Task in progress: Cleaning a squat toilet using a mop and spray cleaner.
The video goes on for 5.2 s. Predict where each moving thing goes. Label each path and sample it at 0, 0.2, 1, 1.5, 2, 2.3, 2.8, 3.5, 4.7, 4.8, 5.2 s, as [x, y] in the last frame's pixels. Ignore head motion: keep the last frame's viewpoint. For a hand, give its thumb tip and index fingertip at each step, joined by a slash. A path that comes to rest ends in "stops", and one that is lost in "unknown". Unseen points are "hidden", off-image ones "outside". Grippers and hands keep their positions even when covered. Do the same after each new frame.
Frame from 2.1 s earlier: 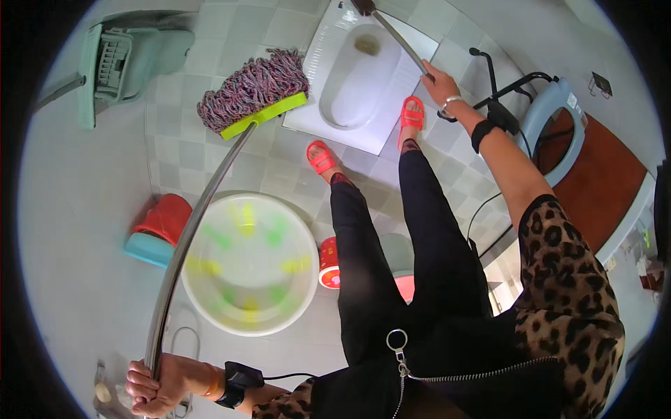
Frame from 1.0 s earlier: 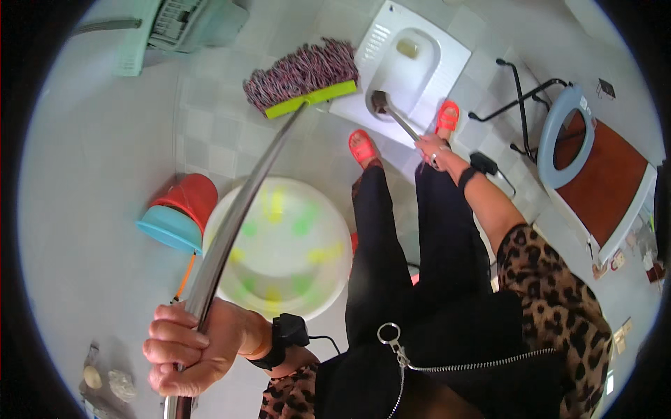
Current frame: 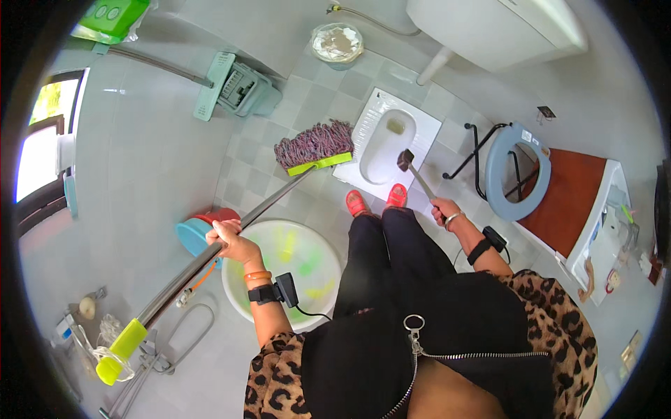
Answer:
string mop with lime-green head and steel handle: [317, 156] [320, 159] [332, 178] [334, 119] [325, 107] [323, 102] [306, 103] [299, 94] [483, 225] [494, 226] [521, 210]
long-handled dark toilet brush: [418, 177] [425, 172] [418, 150] [420, 115] [418, 106] [403, 81] [377, 63] [313, 37] stops
left hand: [215, 223]/[226, 234] [225, 215]/[232, 228] [198, 195]/[205, 225] [154, 206]/[176, 227] [140, 234]/[166, 248] [141, 230]/[167, 245] [141, 253]/[167, 262] [144, 242]/[169, 250] unknown
right hand: [431, 200]/[434, 203] [438, 198]/[442, 202] [437, 182]/[436, 185] [446, 134]/[447, 133] [439, 110]/[440, 109] [413, 71]/[417, 74] [380, 49]/[385, 50] [329, 24]/[329, 16] [509, 206]/[505, 196] [514, 207]/[509, 196] [525, 211]/[520, 202]

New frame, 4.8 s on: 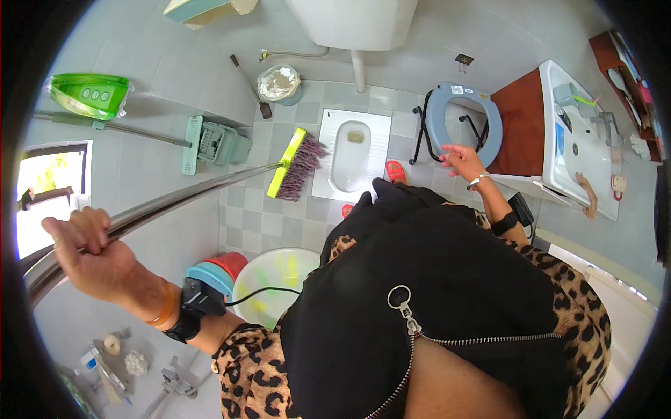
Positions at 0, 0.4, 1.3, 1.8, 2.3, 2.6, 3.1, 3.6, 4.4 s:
string mop with lime-green head and steel handle: [290, 164] [349, 144] [329, 145] [208, 241] [171, 239] [195, 218] [271, 171] [346, 131] [359, 116]
left hand: [49, 221]/[80, 250] [111, 151]/[142, 168] [277, 233]/[280, 250] unknown
right hand: [447, 156]/[443, 149] [465, 155]/[460, 150] [335, 196]/[326, 187] [255, 286]/[262, 282] [204, 274]/[209, 267] [226, 255]/[230, 247] [304, 242]/[302, 239] [349, 223]/[350, 220] [330, 207]/[334, 205]

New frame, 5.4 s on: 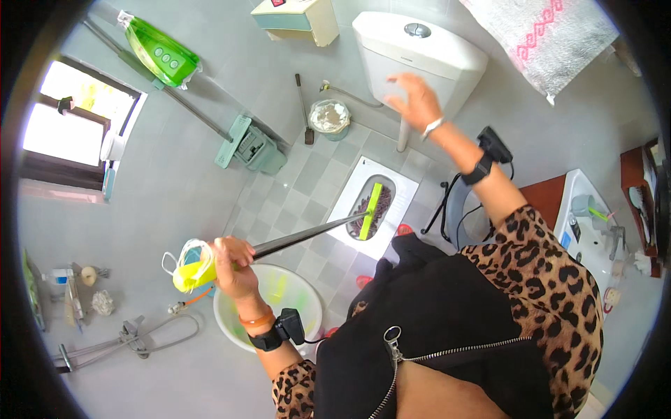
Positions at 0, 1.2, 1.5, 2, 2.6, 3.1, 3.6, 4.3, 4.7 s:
string mop with lime-green head and steel handle: [370, 212] [349, 210] [334, 229] [319, 240] [322, 240] [317, 253] [314, 255] [320, 253] [323, 253]
left hand: [218, 244]/[231, 260] [240, 174]/[247, 191] [263, 151]/[269, 167] [321, 206]/[282, 181] [328, 302]/[329, 301] [332, 308]/[331, 307] [344, 315]/[341, 314] [347, 340]/[343, 338] [315, 291]/[305, 282]
right hand: [387, 102]/[388, 84] [432, 58]/[418, 22] [422, 67]/[415, 29] [304, 166]/[325, 175] [334, 136]/[351, 148] [316, 117]/[341, 130] outside/[431, 6] [335, 130]/[356, 142] [333, 115]/[361, 127]

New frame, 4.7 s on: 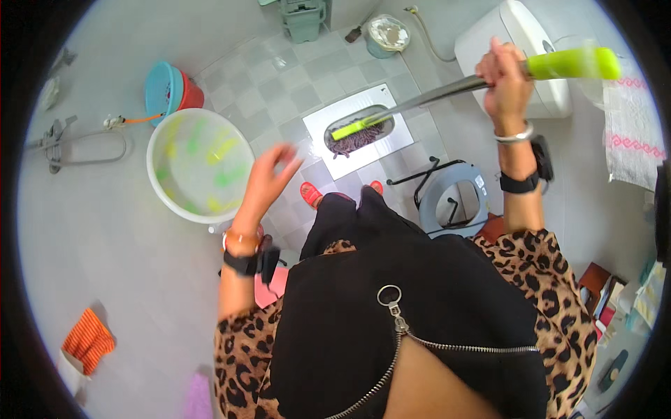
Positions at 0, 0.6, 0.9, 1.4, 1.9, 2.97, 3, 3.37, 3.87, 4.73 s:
string mop with lime-green head and steel handle: [360, 128] [355, 128] [360, 123] [369, 122] [370, 121] [366, 123] [367, 123] [359, 113] [373, 115] [358, 116]
left hand: [299, 166]/[292, 150] [471, 128]/[455, 139] [444, 122]/[431, 129] [531, 149]/[516, 151] [494, 144]/[488, 145] [456, 136]/[444, 139] [463, 136]/[451, 139] [462, 139]/[452, 141] [512, 164]/[504, 164] [456, 145]/[445, 149]
right hand: [496, 38]/[506, 66] [587, 147]/[568, 158] [495, 109]/[497, 127] unknown

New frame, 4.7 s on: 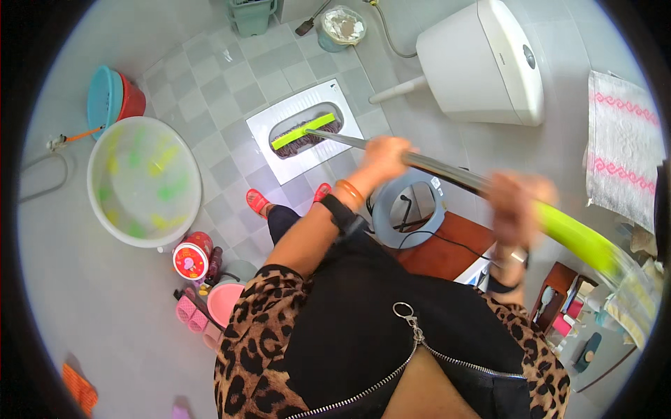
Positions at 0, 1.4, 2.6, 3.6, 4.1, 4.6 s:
string mop with lime-green head and steel handle: [304, 132] [300, 129] [292, 154] [350, 144] [319, 160] [317, 154]
left hand: [415, 156]/[403, 160] [409, 138]/[394, 146] [462, 111]/[437, 118] [291, 147]/[263, 186] unknown
right hand: [531, 202]/[527, 219] [510, 151]/[510, 170] unknown

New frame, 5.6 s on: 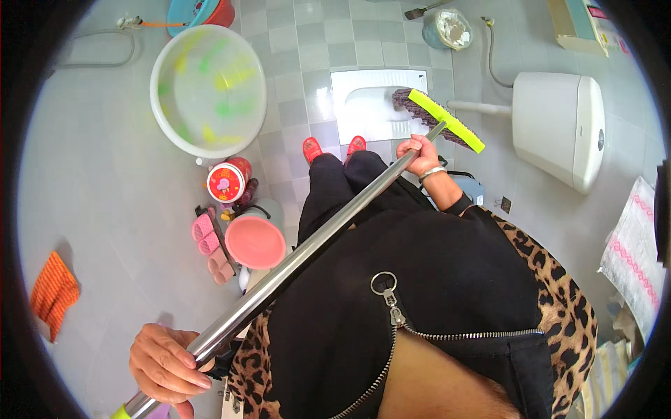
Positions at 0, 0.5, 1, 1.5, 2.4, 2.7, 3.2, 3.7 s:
string mop with lime-green head and steel handle: [445, 122] [452, 115] outside hidden hidden hidden outside outside
left hand: [194, 413]/[184, 393] [176, 408]/[167, 385] unknown
right hand: [413, 134]/[421, 145] [402, 121]/[412, 133] [362, 31]/[373, 42] outside outside outside outside outside

